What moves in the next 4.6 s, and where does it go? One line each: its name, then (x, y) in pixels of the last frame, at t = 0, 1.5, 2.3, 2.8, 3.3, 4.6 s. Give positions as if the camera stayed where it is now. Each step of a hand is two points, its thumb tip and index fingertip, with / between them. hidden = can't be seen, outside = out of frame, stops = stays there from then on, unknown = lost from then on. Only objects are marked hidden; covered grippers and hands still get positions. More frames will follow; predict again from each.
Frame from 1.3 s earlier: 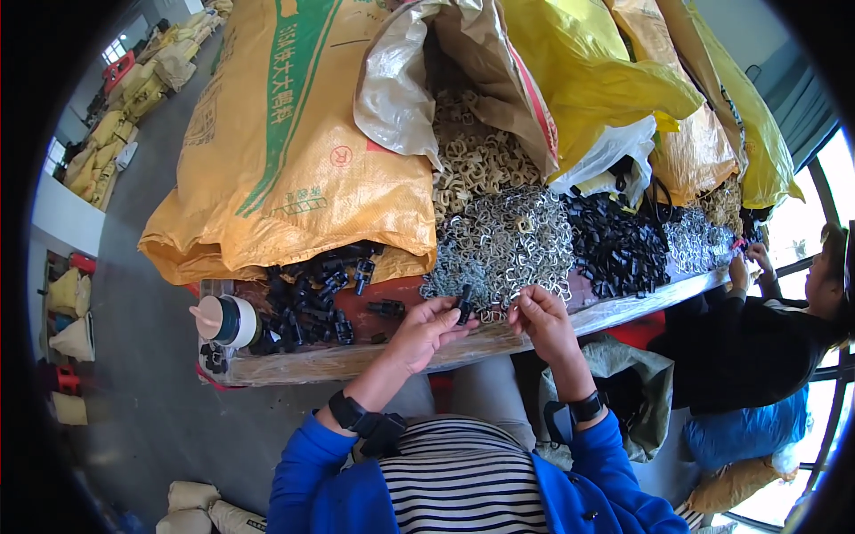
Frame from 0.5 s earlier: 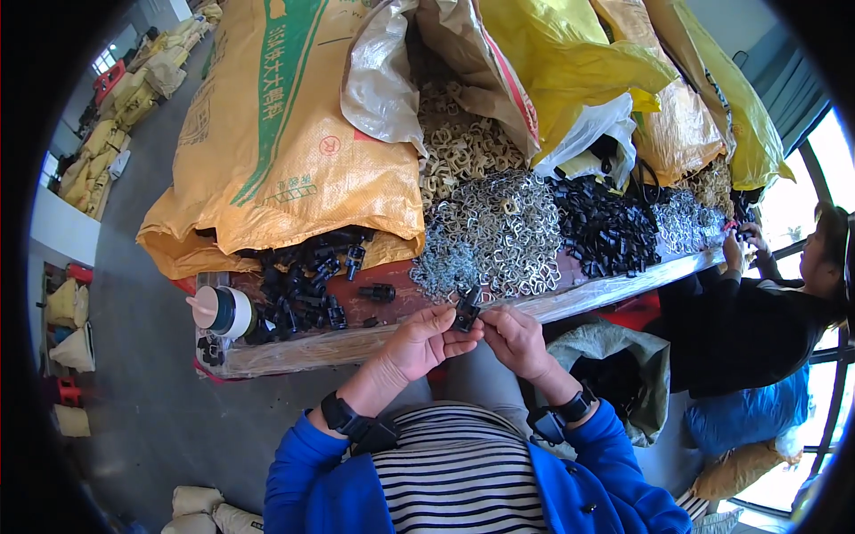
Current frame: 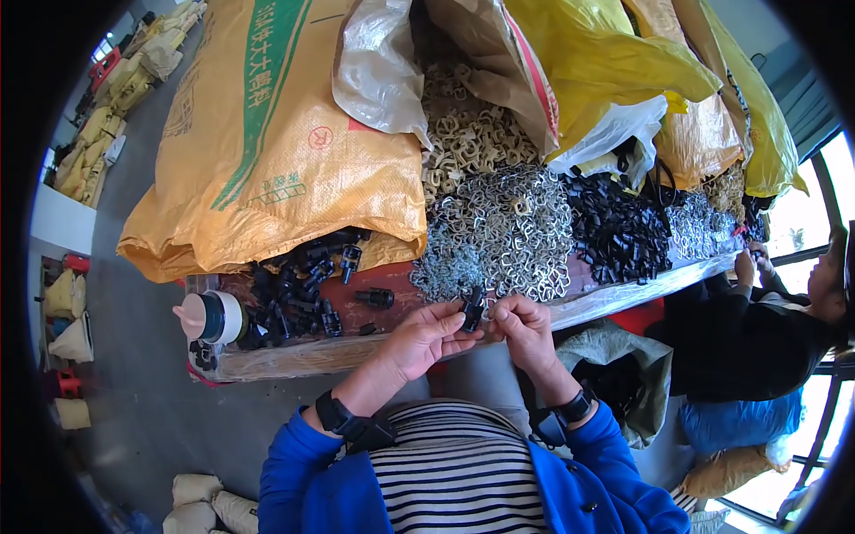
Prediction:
black plastic lock core: (473, 310) (475, 321) (462, 330) (452, 312) (463, 328) (453, 313)
beige plastic clip: hidden hidden hidden (526, 228) (482, 332) (454, 321)
silver metal ring clip: (488, 318) (480, 332) (460, 333) hidden hidden hidden
left hand: (455, 315)/(470, 306) (458, 328)/(473, 321) (451, 338)/(462, 336) (440, 319)/(450, 317) (453, 336)/(464, 329) (447, 317)/(454, 318)
right hand: (498, 311)/(492, 317) (482, 334)/(488, 332) (512, 270)/(520, 258) (526, 234)/(530, 226) (494, 325)/(494, 321) (589, 258)/(594, 254)

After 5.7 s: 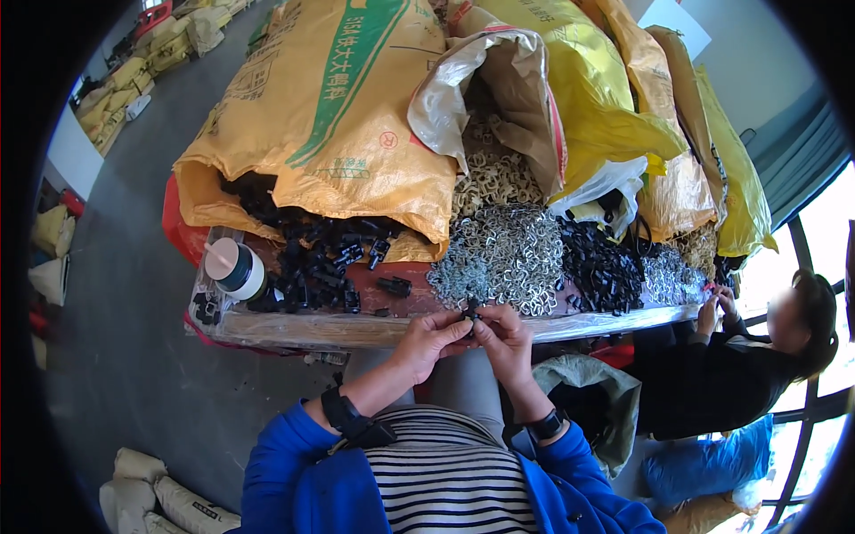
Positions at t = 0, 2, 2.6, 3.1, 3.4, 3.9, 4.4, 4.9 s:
black plastic lock core: (470, 318) (493, 324) (475, 309) (481, 314) (472, 316) (471, 319) (474, 333) (473, 351)
black cylindrical sleeve: hidden (534, 320) (530, 323) (520, 319) (519, 333) (506, 340) (494, 334) (501, 356)
beige plastic clip: hidden (485, 327) (466, 310) (470, 314) (460, 316) (461, 319) hidden hidden
left hand: (464, 321)/(472, 319) (476, 326)/(483, 324) (465, 305)/(470, 305) (472, 313)/(476, 309) (459, 313)/(465, 309) (460, 317)/(465, 313) (476, 334)/(477, 328) (474, 345)/(475, 343)
right hand: (476, 325)/(479, 314) (531, 333)/(536, 298) (552, 291)/(517, 275) (543, 293)/(511, 281) (548, 314)/(520, 292) (494, 343)/(494, 325) (476, 350)/(488, 310) (517, 337)/(521, 320)

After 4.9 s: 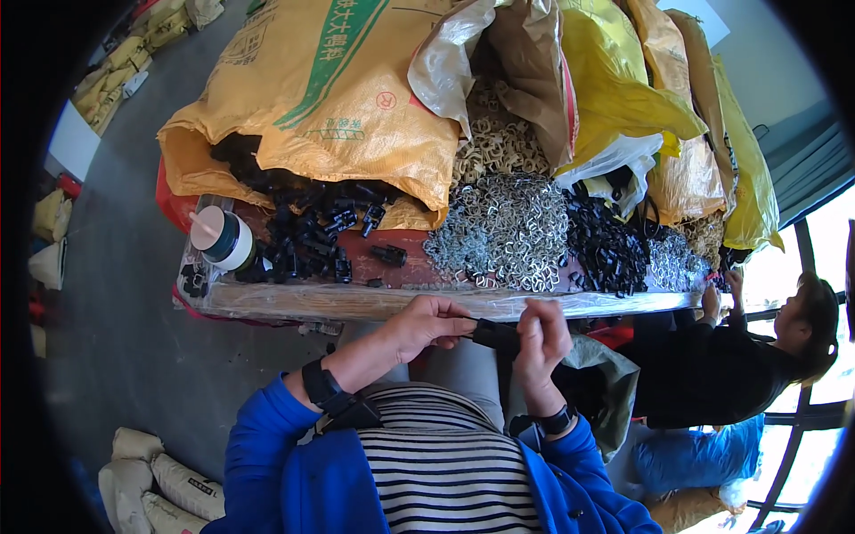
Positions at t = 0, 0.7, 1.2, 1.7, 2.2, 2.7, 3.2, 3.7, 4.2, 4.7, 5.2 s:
black plastic lock core: (389, 254) (389, 254) (389, 254) (389, 254) (389, 254) (389, 254) (391, 253) (394, 253) (396, 250) (394, 259) (440, 286)
small metal spring: hidden hidden hidden hidden hidden hidden hidden hidden hidden (458, 278) (450, 297)
left hand: (470, 323)/(472, 321) (475, 316)/(473, 313) (483, 333)/(482, 325) (484, 328)/(481, 309) (495, 338)/(496, 317) (498, 348)/(508, 324) (428, 271)/(424, 241) (398, 261)/(397, 244) (399, 255)/(396, 245) (393, 270)/(389, 249) (433, 277)/(444, 285)
right hand: (517, 318)/(522, 299) (496, 303)/(498, 286) (506, 318)/(505, 301) (491, 368)/(473, 311) (484, 363)/(495, 306) (482, 344)/(501, 315) (574, 360)/(585, 350) (451, 285)/(455, 284) (450, 278)/(455, 278) (465, 281)/(466, 280) (455, 303)/(459, 300)

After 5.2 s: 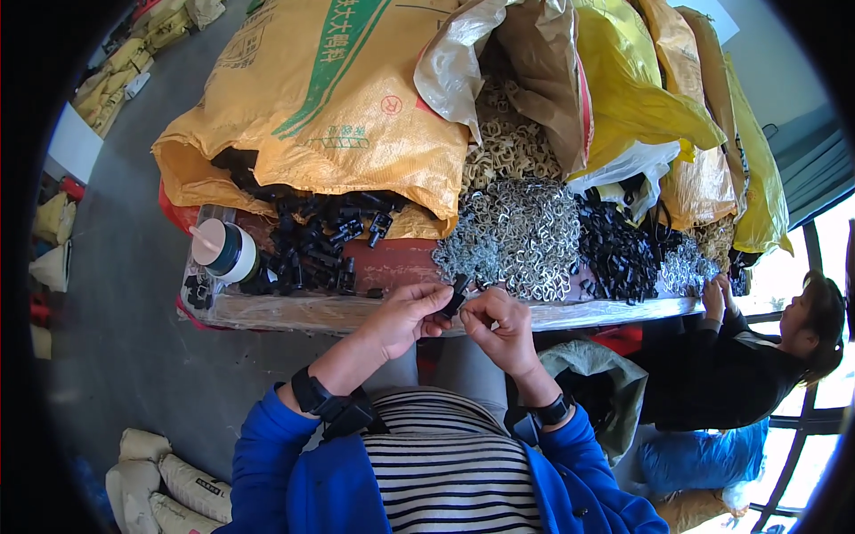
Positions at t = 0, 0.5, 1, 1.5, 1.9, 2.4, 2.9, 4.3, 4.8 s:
black plastic lock core: (452, 299) (461, 310) (466, 316) (470, 303) (466, 306) (463, 290) (465, 286) (473, 310) (448, 297)
silver metal ring clip: hidden hidden hidden hidden (539, 273) (478, 294) (477, 295) (473, 323) (449, 303)
left hand: (444, 289)/(455, 296) (451, 312)/(464, 317) (454, 315)/(467, 315) (457, 302)/(468, 307) (453, 305)/(465, 307) (448, 293)/(461, 290) (449, 291)/(459, 287) (461, 319)/(473, 316) (440, 305)/(450, 305)
right hand: (467, 315)/(470, 313) (463, 328)/(466, 324) (487, 318)/(491, 311) (540, 275)/(542, 272) (547, 271)/(536, 274) (487, 293)/(471, 295) (487, 294)/(482, 296) (481, 327)/(486, 321) (493, 229)/(495, 218)

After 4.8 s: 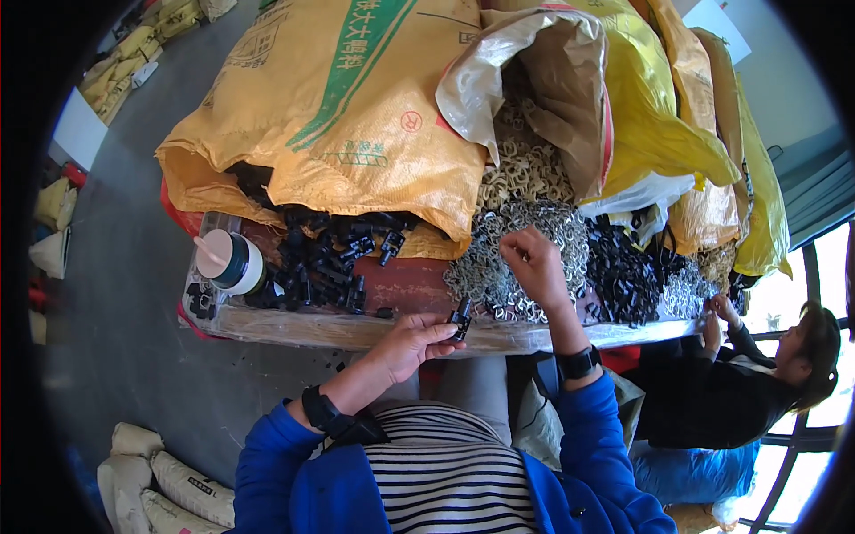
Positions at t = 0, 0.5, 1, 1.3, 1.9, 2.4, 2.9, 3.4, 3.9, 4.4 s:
black plastic lock core: (460, 320) (452, 311) (452, 309) (452, 307) (464, 363) (457, 379) (470, 388) (474, 342) (466, 338) (473, 328)
beige plastic clip: hidden hidden hidden (519, 206) (481, 362) (473, 379) (477, 384) (472, 344) (465, 342) (472, 334)
small black plastic clip: hidden hidden hidden hidden hidden hidden hidden hidden (583, 291) (542, 308)
left hand: (450, 326)/(459, 326) (442, 316)/(451, 318) (443, 317)/(451, 316) (441, 316)/(450, 316) (460, 346)/(468, 355) (459, 359)/(464, 371) (473, 371)/(478, 375) (467, 345)/(472, 341) (459, 342)/(466, 338) (466, 335)/(472, 329)
right hand: (504, 251)/(507, 241) (499, 203)/(507, 190) (492, 206)/(499, 190) (515, 213)/(520, 194) (491, 373)/(483, 348) (483, 391)/(474, 369) (485, 394)/(480, 366) (588, 303)/(596, 301) (581, 295)/(589, 289) (539, 319)/(546, 302)

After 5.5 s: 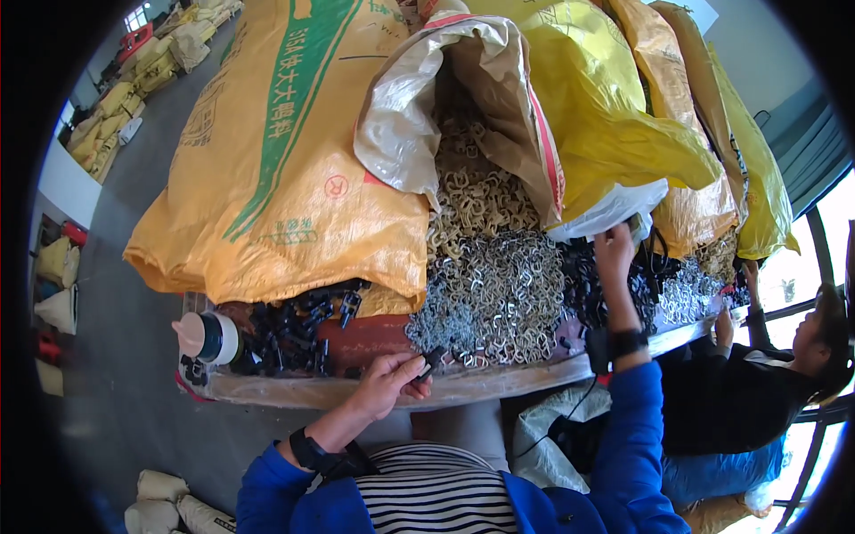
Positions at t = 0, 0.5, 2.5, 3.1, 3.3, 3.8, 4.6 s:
black plastic lock core: (429, 363) (421, 353) (431, 406) (425, 399) (429, 397) (436, 404) (429, 385)
black cylindrical sleeve: hidden hidden (475, 413) (471, 400) (474, 399) (476, 421) (459, 403)
left hand: (419, 363)/(429, 372) (418, 351)/(427, 351) (445, 418)/(447, 392) (443, 414)/(439, 390) (447, 417)/(445, 388) (450, 423)/(451, 392) (446, 409)/(443, 353)
right hand: (600, 228)/(601, 227) (586, 216)/(593, 203) (470, 433)/(475, 400) (467, 416)/(469, 386) (470, 421)/(469, 386) (463, 438)/(474, 405) (447, 425)/(453, 368)

